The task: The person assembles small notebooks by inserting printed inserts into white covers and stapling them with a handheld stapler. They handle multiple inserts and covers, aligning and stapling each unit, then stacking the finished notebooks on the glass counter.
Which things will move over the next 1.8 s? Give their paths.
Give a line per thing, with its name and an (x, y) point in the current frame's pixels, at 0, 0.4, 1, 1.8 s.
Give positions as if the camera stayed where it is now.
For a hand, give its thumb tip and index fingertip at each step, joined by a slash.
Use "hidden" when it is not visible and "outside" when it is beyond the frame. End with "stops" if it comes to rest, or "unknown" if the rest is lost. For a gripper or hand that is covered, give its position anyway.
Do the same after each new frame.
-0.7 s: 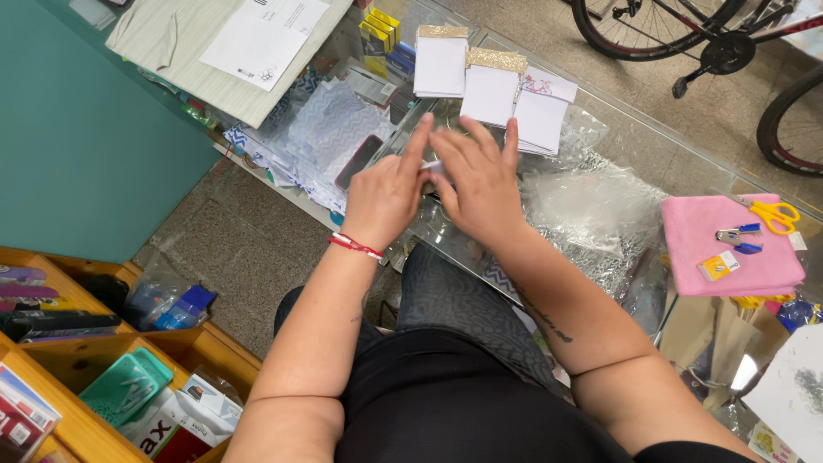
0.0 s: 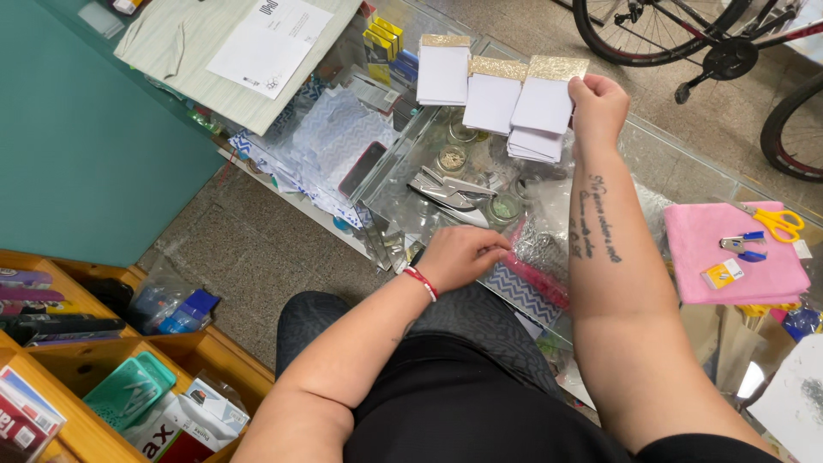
silver and black handheld stapler: (450, 194) (450, 194) (450, 194) (587, 201)
right hand: (572, 81)/(570, 80) (568, 98)/(568, 106) (546, 122)/(562, 97) (568, 232)/(597, 194)

